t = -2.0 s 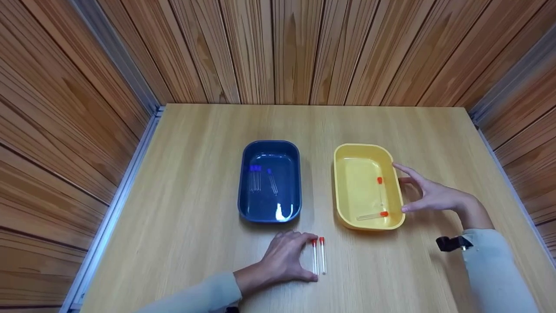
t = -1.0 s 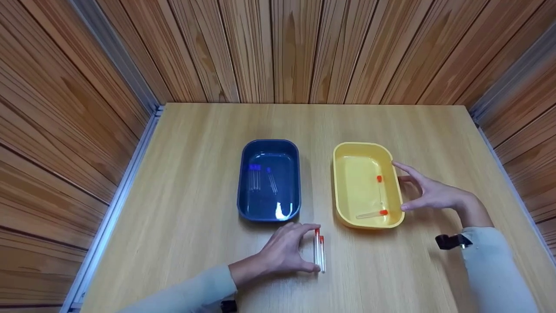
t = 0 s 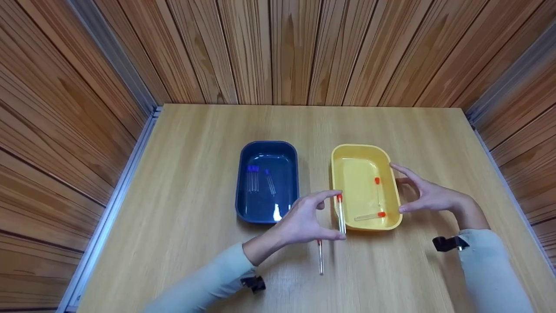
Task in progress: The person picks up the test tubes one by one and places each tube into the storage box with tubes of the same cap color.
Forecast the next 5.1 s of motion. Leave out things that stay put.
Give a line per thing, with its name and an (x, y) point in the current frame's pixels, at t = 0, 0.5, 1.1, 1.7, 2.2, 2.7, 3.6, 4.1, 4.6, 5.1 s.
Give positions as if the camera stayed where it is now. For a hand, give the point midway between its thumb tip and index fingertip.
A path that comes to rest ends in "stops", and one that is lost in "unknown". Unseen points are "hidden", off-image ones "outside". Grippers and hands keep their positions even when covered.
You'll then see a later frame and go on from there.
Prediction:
clear test tube with orange cap: (341, 214) (353, 196) (368, 180) (377, 175) (383, 170) (377, 174) (376, 181) (373, 181) stops
left hand: (349, 213) (360, 195) (375, 181) (383, 175) (389, 170) (385, 175) (382, 182) (381, 181) (382, 182) (385, 175)

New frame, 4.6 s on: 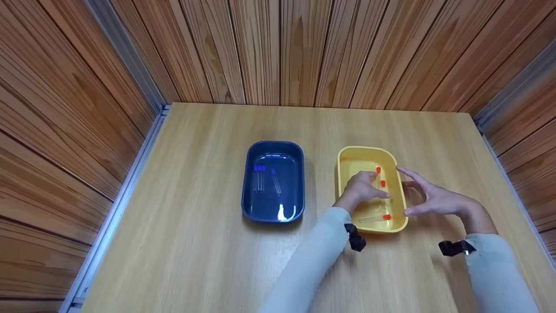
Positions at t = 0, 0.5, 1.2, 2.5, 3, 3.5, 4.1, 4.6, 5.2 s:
clear test tube with orange cap: (326, 259) (326, 259) (326, 259) (326, 259) (326, 259) (326, 259) (326, 259) (325, 254) (328, 248)
left hand: (388, 185) (391, 178) (389, 183) (362, 221) (343, 242) (334, 248) (333, 259) (331, 257) (333, 252)

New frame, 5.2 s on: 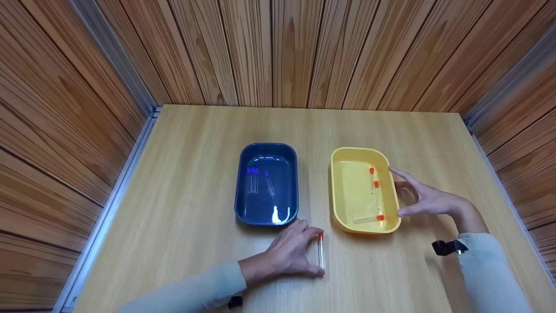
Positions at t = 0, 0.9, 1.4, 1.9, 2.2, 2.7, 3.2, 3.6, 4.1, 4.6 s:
clear test tube with orange cap: (321, 251) (344, 233) (353, 209) (363, 194) (367, 186) (373, 179) (374, 172) (376, 176) (376, 184) (375, 185)
left hand: (327, 254) (351, 232) (360, 208) (370, 193) (374, 187) (379, 180) (381, 174) (382, 177) (381, 184) (381, 186)

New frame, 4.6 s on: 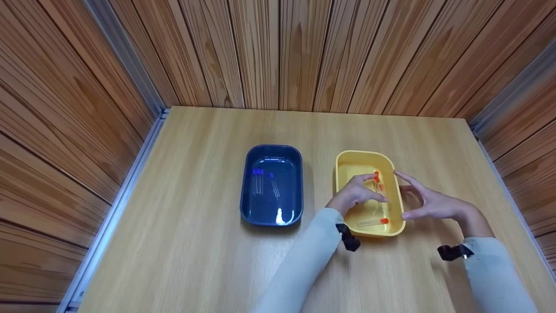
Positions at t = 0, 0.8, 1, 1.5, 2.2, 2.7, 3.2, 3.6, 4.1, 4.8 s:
clear test tube with orange cap: (380, 188) (376, 190) (377, 190) (377, 190) (370, 196) stops
left hand: (386, 189) (384, 191) (385, 190) (386, 190) (386, 190) (387, 185) (387, 184) (384, 186) (376, 190) (353, 189)

